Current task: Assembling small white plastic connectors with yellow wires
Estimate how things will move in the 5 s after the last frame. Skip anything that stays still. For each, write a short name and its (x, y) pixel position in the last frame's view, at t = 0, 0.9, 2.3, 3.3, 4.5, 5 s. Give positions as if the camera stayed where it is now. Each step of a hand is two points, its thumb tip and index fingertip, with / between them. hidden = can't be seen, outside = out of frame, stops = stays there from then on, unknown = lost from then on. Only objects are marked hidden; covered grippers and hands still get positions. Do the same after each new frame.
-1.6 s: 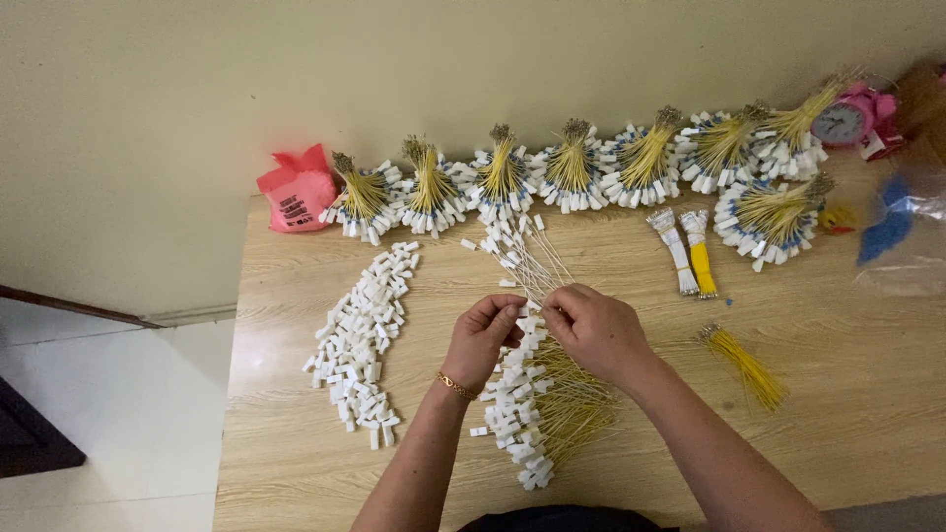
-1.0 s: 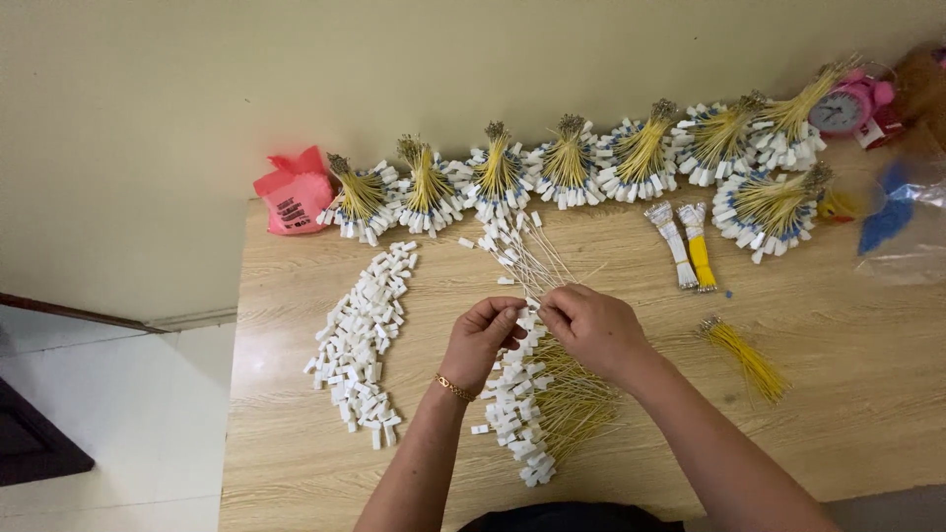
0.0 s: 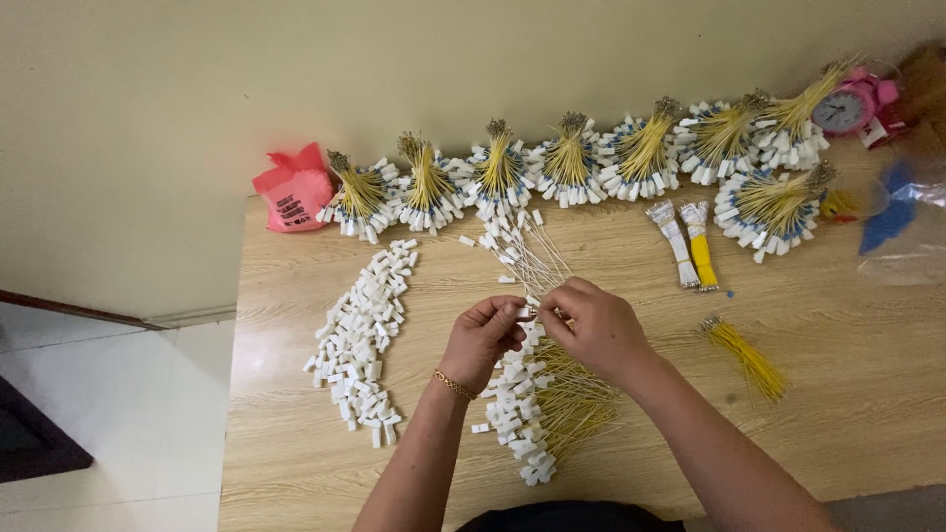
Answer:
left hand: (514, 306)/(523, 304) (520, 310)/(526, 306) (523, 310)/(529, 306) (522, 309)/(528, 304) (521, 314)/(526, 310) (529, 330)/(533, 328)
right hand: (542, 313)/(546, 315) (544, 316)/(552, 319) (549, 317)/(554, 322) (548, 319)/(552, 322) (547, 324)/(545, 320) (549, 331)/(552, 333)

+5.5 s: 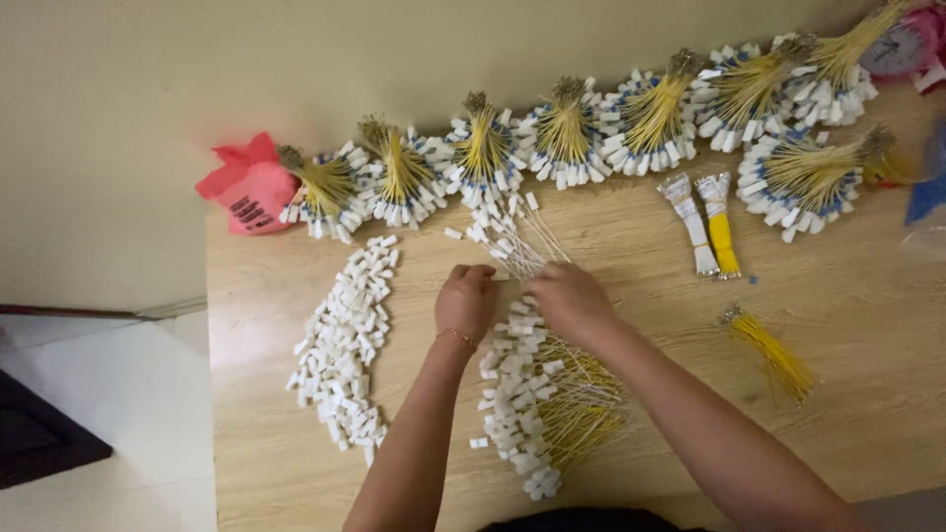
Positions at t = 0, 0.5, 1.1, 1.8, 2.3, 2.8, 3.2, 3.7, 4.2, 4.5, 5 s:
bundle of loose yellow wires: (769, 350) (769, 350) (758, 344) (705, 346) (580, 343) (581, 339) (581, 349) stops
white wires with connectors: (526, 269) (532, 241) stops
white connector with wire: (500, 275) (500, 279) (493, 314) (509, 330) (531, 322) (530, 321) (531, 320) (531, 324) (534, 340) stops
left hand: (491, 286)/(490, 274) (504, 286)/(498, 276) (501, 319)/(497, 307) (504, 339)/(509, 325) (533, 337)/(536, 333) (538, 338)/(541, 337) (541, 340)/(542, 339) (537, 341)/(538, 335) (520, 333)/(534, 328) (523, 343)/(528, 323) (522, 343)/(531, 322)
right hand: (539, 302)/(537, 298) (581, 271)/(576, 259) (741, 342)/(754, 338) (691, 310)/(676, 325) (564, 343)/(570, 351) (563, 335)/(571, 349) (559, 355)/(566, 355) (559, 353)/(570, 353) (561, 364)/(575, 364) (569, 352)/(580, 357) (561, 355)/(577, 362)

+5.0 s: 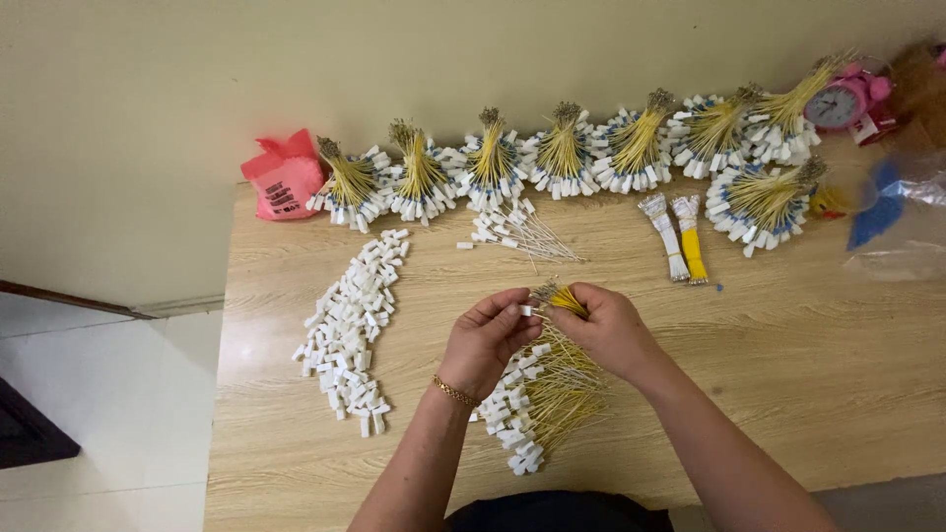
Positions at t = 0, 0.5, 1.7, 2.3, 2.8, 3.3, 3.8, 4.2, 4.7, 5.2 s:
bundle of loose yellow wires: (568, 301) (563, 304) (550, 303) (532, 252) (521, 254) (622, 161) (579, 247) (609, 214) (665, 179) (529, 217)
white connector with wire: (526, 310) (525, 313) (521, 316) (511, 268) (505, 267) (535, 278) (536, 280) (522, 301) (529, 309) (517, 295)
left hand: (516, 310)/(525, 294) (516, 314)/(522, 299) (515, 315)/(518, 300) (503, 265)/(505, 257) (496, 266)/(498, 260) (529, 284)/(532, 275) (540, 288)/(540, 279) (518, 309)/(523, 300) (526, 318)/(528, 308) (470, 244)/(470, 227)
right hand: (550, 316)/(563, 324) (547, 316)/(559, 328) (541, 317)/(553, 330) (518, 260)/(526, 272) (509, 265)/(517, 266) (607, 155)/(602, 164) (566, 242)/(564, 254) (599, 202)/(598, 224) (671, 150)/(675, 126) (504, 240)/(538, 217)

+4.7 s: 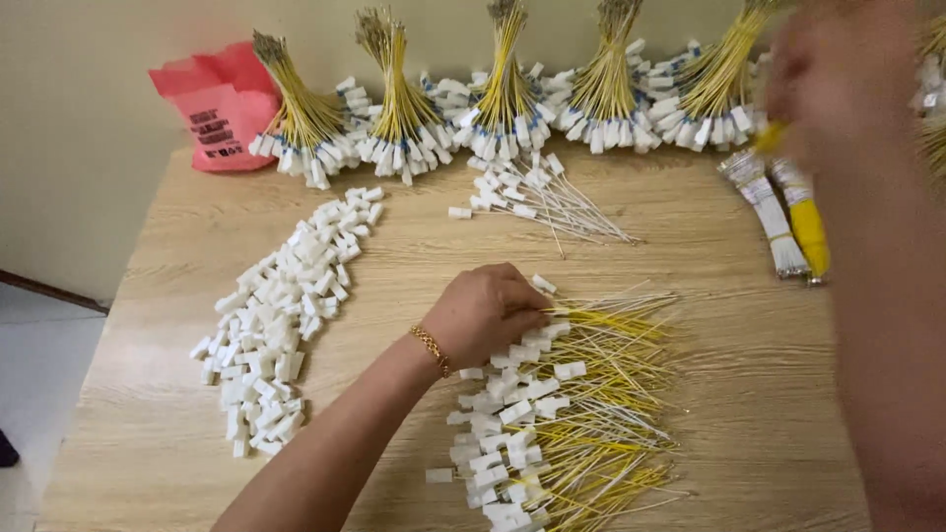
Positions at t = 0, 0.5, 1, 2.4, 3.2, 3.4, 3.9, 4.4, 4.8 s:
bundle of loose yellow wires: (783, 103) (557, 175) (573, 220) (667, 220) (668, 209) (680, 196) (624, 221) (610, 199) (633, 196)
white connector with wire: (550, 310) (534, 288) (534, 288) hidden hidden hidden hidden hidden hidden
white connector with wire: hidden (464, 202) (480, 244) (557, 300) (572, 229) hidden hidden hidden hidden
left hand: (546, 319)/(549, 305) (469, 214)/(471, 192) (478, 260)/(480, 241) (577, 310)/(563, 299) (572, 235)/(576, 232) (590, 241)/(599, 205) (581, 240)/(579, 239) (521, 211)/(521, 199) (550, 247)/(551, 234)
right hand: (798, 51)/(813, 3) (518, 204)/(570, 180) (560, 241)/(568, 222) (648, 241)/(657, 253) (661, 229)/(669, 224) (657, 226)/(667, 225) (604, 248)/(604, 242) (602, 229)/(600, 220) (622, 212)/(621, 219)

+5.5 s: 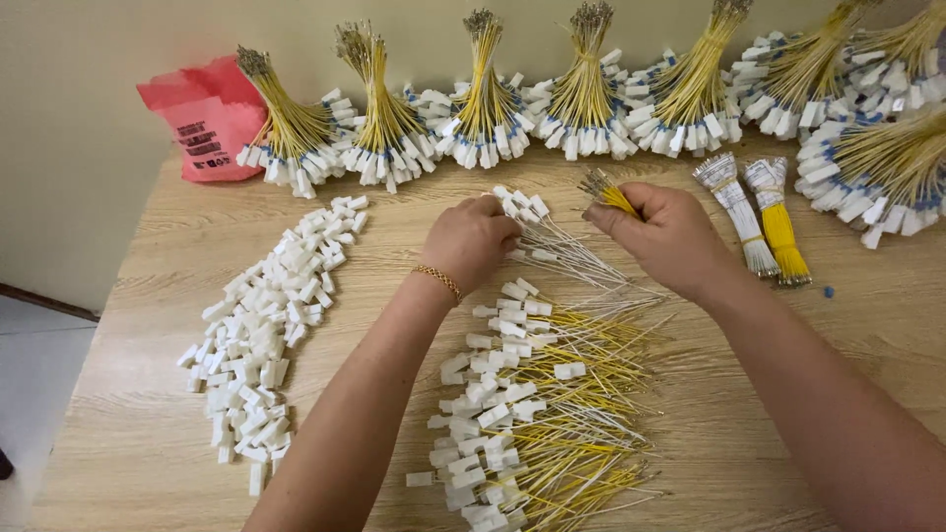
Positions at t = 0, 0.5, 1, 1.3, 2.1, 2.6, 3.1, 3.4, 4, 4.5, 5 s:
bundle of loose yellow wires: (618, 199) (597, 211) (561, 237) (565, 236) (558, 251) (551, 251) (546, 253) (558, 222) (604, 193) (594, 220) (576, 237)
white connector with wire: (514, 232) (504, 222) (515, 252) (519, 253) (523, 258) (518, 258) (513, 259) (526, 254) hidden hidden hidden
left hand: (514, 243)/(514, 236) (502, 232)/(504, 215) (513, 259)/(515, 239) (512, 257)/(518, 239) (522, 258)/(522, 245) (519, 255)/(518, 246) (523, 256)/(522, 250) (519, 254)/(517, 241) (544, 258)/(540, 246) (547, 258)/(551, 236) (545, 252)/(543, 247)
right hand: (587, 211)/(604, 231) (573, 224)/(581, 223) (554, 256)/(553, 241) (552, 251)/(552, 238) (555, 268)/(553, 255) (555, 274)/(550, 256) (553, 273)/(549, 261) (559, 246)/(552, 248) (591, 195)/(593, 223) (578, 225)/(587, 240) (566, 246)/(570, 262)

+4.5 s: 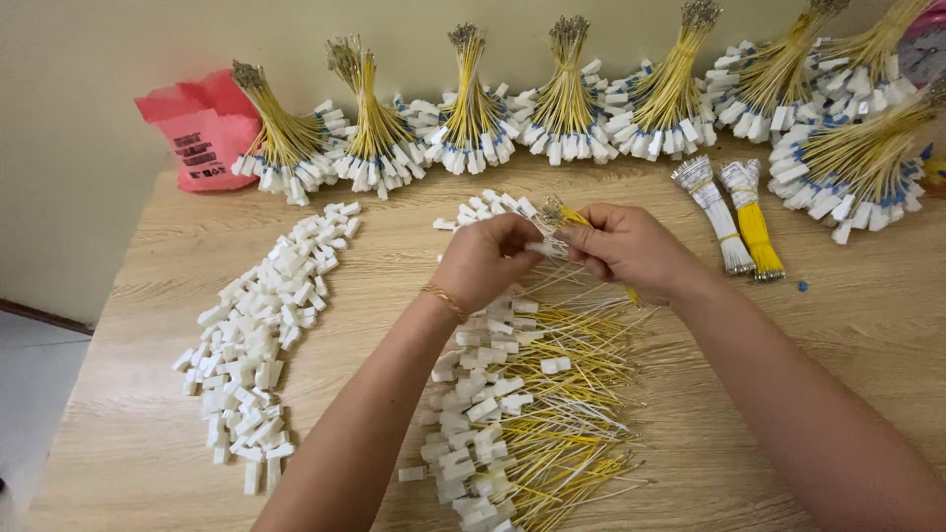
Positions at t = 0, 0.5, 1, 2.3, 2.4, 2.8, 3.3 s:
bundle of loose yellow wires: (576, 220) (558, 236) (553, 240) (555, 233) (555, 232) (552, 235) (545, 242)
white connector with wire: (540, 248) (531, 250) (525, 244) (512, 250) (514, 249) (520, 253) (521, 255)
left hand: (533, 258)/(537, 238) (531, 252)/(529, 247) (520, 247)/(523, 249) (504, 249)/(510, 238) (506, 248)/(514, 237) (512, 256)/(519, 240) (512, 256)/(515, 241)
right hand: (561, 226)/(570, 240) (550, 245)/(554, 261) (549, 249)/(553, 266) (539, 250)/(544, 259) (543, 248)/(546, 256) (544, 249)/(553, 261) (539, 262)/(542, 263)

